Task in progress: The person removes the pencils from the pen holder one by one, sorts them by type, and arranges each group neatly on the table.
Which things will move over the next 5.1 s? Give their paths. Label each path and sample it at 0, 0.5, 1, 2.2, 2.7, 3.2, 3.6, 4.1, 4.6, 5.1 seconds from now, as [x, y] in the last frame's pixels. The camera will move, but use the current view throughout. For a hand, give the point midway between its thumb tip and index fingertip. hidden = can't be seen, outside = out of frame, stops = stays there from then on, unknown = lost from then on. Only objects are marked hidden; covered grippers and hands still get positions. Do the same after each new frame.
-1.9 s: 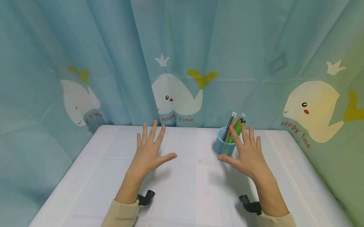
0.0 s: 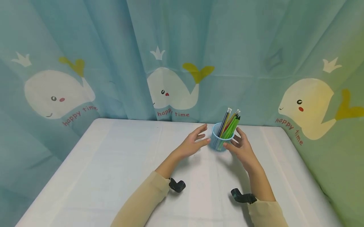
light blue pen holder: [221, 138] [221, 137] [219, 139] [202, 154] [195, 158] [189, 161] stops
green pencil: hidden hidden hidden [212, 142] [205, 145] [198, 149] [197, 149] [196, 149] [200, 146] [211, 139]
left hand: [208, 132] [214, 134] [212, 137] [191, 152] [184, 155] [182, 158] stops
right hand: [232, 135] [228, 137] [224, 139] [205, 151] [199, 155] [192, 157] [198, 146] [197, 146] [201, 142] [213, 136]

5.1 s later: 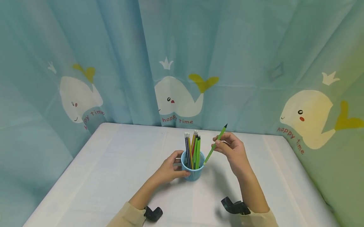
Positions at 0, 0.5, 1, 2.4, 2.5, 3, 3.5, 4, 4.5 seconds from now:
green pencil: [216, 144] [219, 146] [215, 153] [210, 161] stops
right hand: [217, 142] [219, 141] [214, 146] [209, 151] [208, 152] [207, 153] [208, 151] [205, 143] [199, 146]

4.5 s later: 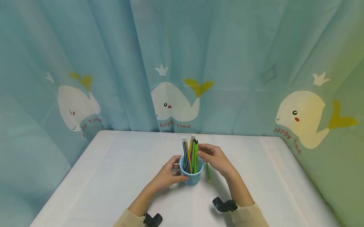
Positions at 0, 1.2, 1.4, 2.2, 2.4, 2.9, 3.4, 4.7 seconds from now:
green pencil: [197, 158] [201, 155] [202, 155] [212, 146] [214, 145] [219, 143] [220, 150] [217, 159]
right hand: [197, 149] [201, 151] [203, 151] [215, 143] [217, 141] [221, 138] [219, 142] [217, 149]

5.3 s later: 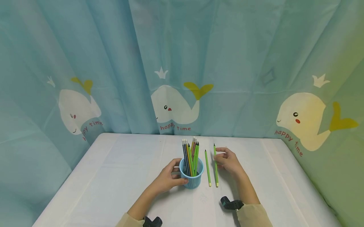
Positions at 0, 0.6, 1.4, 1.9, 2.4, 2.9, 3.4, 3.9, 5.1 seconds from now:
green pencil: [216, 165] [214, 169] [210, 170] stops
green pencil: [196, 158] [196, 158] [196, 158] [196, 158] [196, 158] [197, 159] [199, 159] [199, 159] [205, 152]
right hand: [215, 154] [213, 158] [210, 154] [203, 150] [199, 153] [198, 156] [199, 155] [201, 154] [208, 146]

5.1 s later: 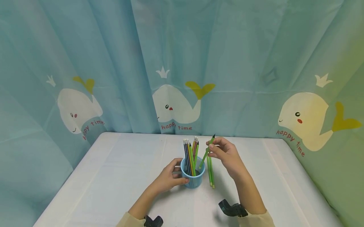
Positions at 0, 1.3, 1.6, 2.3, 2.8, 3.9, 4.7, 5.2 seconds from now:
green pencil: [207, 152] [217, 149] [218, 148] [219, 152] [219, 155] [220, 164] [214, 171] [214, 171]
right hand: [210, 146] [219, 141] [221, 139] [220, 140] [221, 143] [219, 152] [217, 154] [213, 150]

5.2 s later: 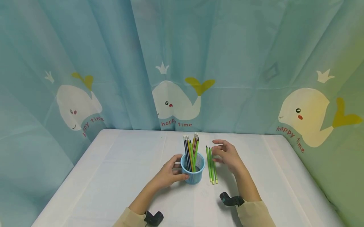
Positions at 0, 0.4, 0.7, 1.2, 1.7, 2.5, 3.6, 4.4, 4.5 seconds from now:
green pencil: [192, 156] [192, 156] [192, 156] [191, 156] [194, 158] [207, 149] [215, 145] stops
right hand: [213, 147] [202, 145] [192, 148] [188, 151] [193, 152] [208, 143] [216, 136] [219, 135] [219, 135]

